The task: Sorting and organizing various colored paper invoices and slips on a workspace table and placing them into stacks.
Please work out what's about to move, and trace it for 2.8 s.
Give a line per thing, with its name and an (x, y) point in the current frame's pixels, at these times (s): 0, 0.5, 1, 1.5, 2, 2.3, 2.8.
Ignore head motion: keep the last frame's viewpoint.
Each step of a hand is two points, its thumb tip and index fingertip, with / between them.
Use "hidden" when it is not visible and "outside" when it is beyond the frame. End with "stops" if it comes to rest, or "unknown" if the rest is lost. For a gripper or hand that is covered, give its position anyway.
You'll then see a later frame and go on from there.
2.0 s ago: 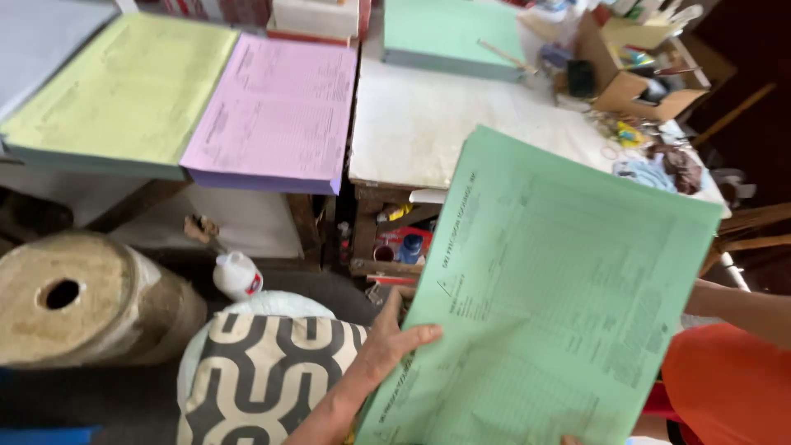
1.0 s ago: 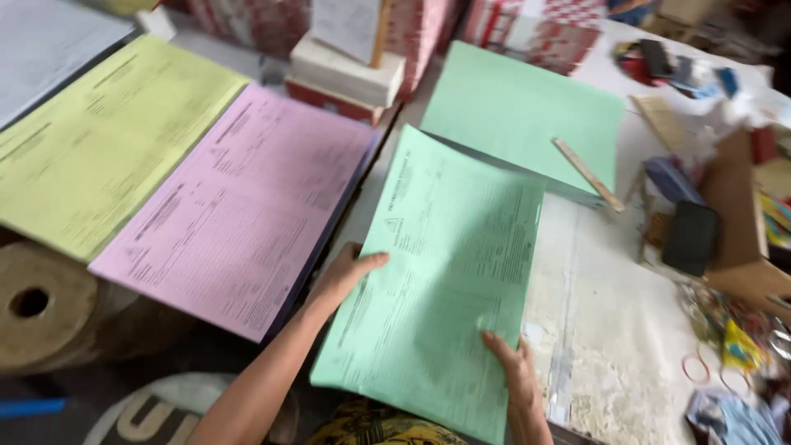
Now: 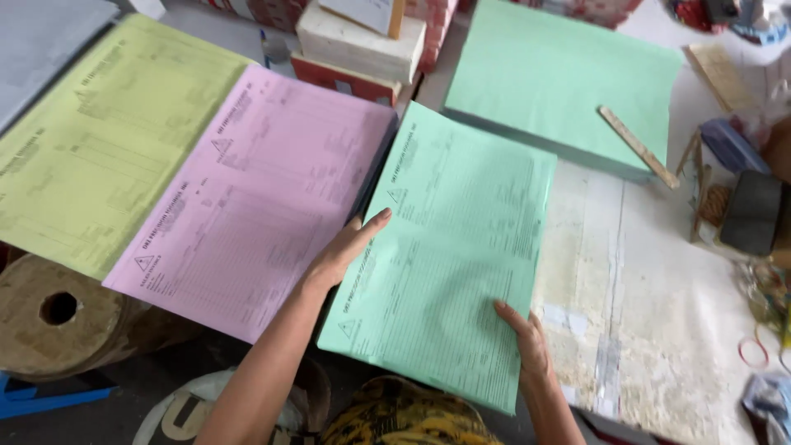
stack of green printed invoices: (445, 253) (457, 234) (453, 236) (432, 241) stops
single green invoice sheet: hidden hidden hidden hidden (430, 233) (437, 239) (526, 321)
left hand: (389, 215)/(363, 219) (406, 372)/(412, 304) (385, 357)/(408, 308) (395, 400)/(401, 369) (370, 404)/(365, 378) (369, 435)/(362, 406) outside/(426, 443)
right hand: (500, 301)/(493, 297) (507, 296)/(506, 292) (507, 297)/(530, 287) (519, 309)/(554, 284) (405, 376)/(410, 317) (442, 339)/(435, 327) (533, 419)/(516, 398)

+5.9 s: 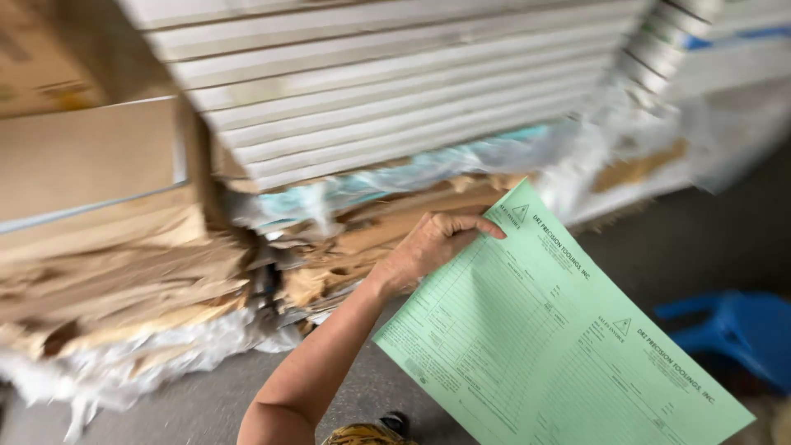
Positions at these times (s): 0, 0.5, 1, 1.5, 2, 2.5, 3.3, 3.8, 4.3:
single green invoice sheet: (556, 346) (349, 226) (193, 216) (193, 143) (239, 146) (308, 170) (305, 199) (205, 151) outside
bundle of colored forms with brown cover: (80, 161) (80, 161) (80, 161) (80, 161) (80, 161) (14, 52) hidden hidden outside
left hand: (479, 241)/(497, 230) (233, 197)/(231, 163) (76, 283)/(34, 266) outside (54, 177)/(56, 203) (84, 133)/(89, 127) unknown

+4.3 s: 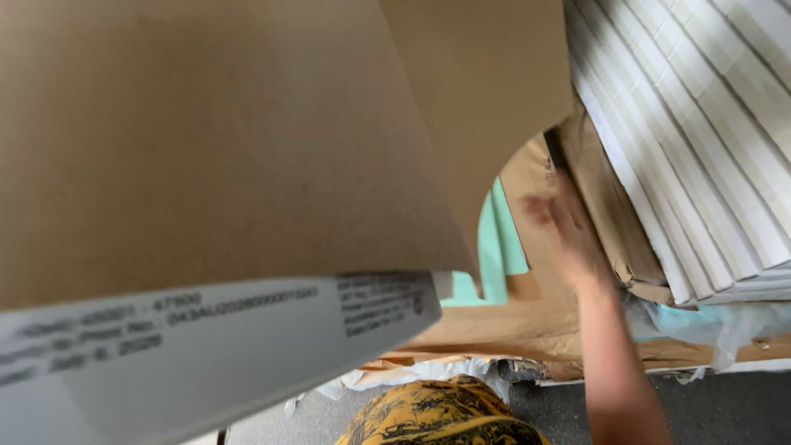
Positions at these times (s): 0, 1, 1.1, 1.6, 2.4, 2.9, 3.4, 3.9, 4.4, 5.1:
single green invoice sheet: (488, 260) (488, 260) (488, 260) (343, 147) hidden hidden hidden hidden hidden hidden
bundle of colored forms with brown cover: (260, 173) (321, 243) (323, 239) (322, 237) (383, 224) (399, 245) hidden hidden hidden hidden
left hand: outside (238, 228)/(227, 216) (239, 223)/(230, 216) (245, 208)/(245, 205) (283, 202)/(290, 197) (402, 284)/(410, 282) unknown
right hand: (544, 211)/(522, 192) (418, 255)/(435, 225) (414, 257)/(438, 226) (404, 257)/(432, 224) (498, 213)/(507, 190) (478, 281)/(500, 246) outside outside outside unknown

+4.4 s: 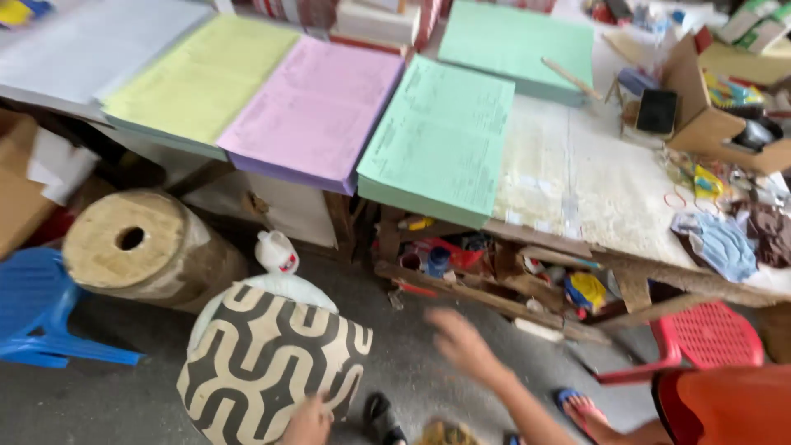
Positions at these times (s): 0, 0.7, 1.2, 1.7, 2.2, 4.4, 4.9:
left hand: (331, 416)/(326, 392) (331, 287)/(300, 277) (328, 316)/(295, 305) (278, 249)/(260, 255) (159, 138)/(159, 154) unknown
right hand: (442, 343)/(433, 319) (504, 129)/(514, 135) (482, 122)/(492, 108) (508, 112)/(532, 103) (335, 49)/(338, 34) (376, 68)/(377, 58) (489, 106)/(498, 95)

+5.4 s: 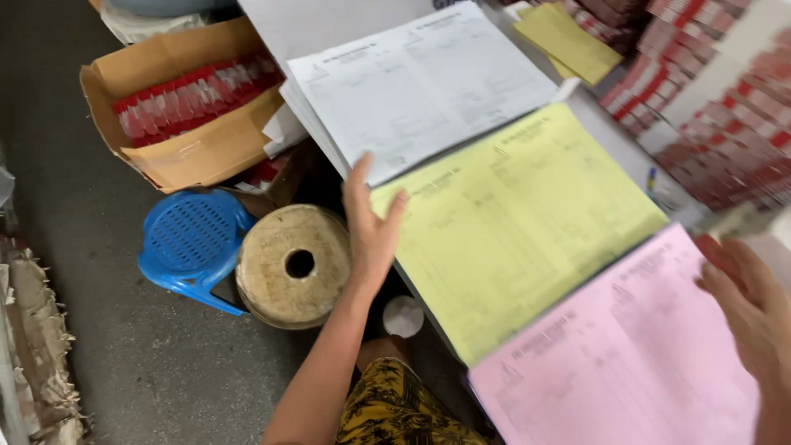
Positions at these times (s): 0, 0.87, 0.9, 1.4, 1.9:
stack of white invoices: (418, 89) (394, 118) (392, 118) (399, 125) (399, 124)
left hand: (403, 191)/(369, 153) (289, 121)/(287, 133) (291, 122)/(289, 135) (296, 120)/(295, 137) (301, 124)/(288, 138)
right hand: (711, 268)/(721, 244) (468, 108)/(504, 104) (464, 116)/(498, 115) (453, 131)/(509, 141) (454, 130)/(510, 144)

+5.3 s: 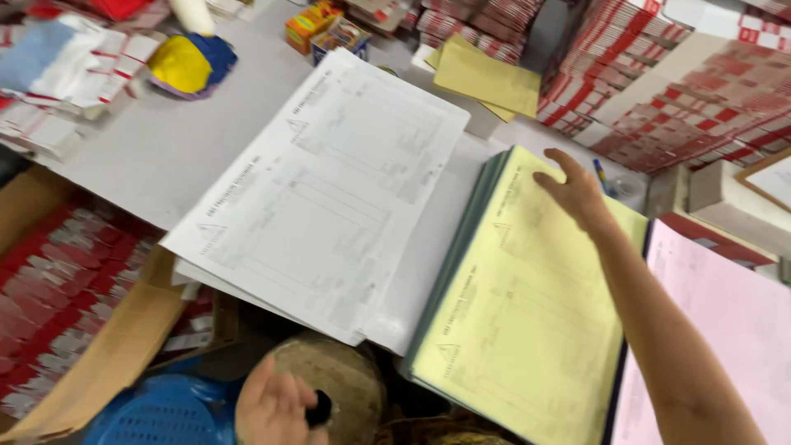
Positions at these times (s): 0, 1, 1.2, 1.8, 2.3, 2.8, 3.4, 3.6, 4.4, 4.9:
stack of yellow invoices: (531, 297) (502, 304) (497, 292) (489, 278) (533, 268) (606, 252) stops
stack of pink invoices: (717, 340) (717, 340) (717, 340) (717, 340) (717, 340) (717, 340) (619, 393) (643, 384) (639, 378) (601, 345)
left hand: (289, 428)/(277, 412) (436, 375)/(423, 371) (432, 370)/(429, 369) (431, 361)/(415, 353) unknown
right hand: (536, 176)/(550, 148) (533, 200)/(538, 196) (528, 193)/(536, 186) (513, 183)/(524, 174) (570, 204)/(590, 175) (790, 412)/outside outside outside outside outside

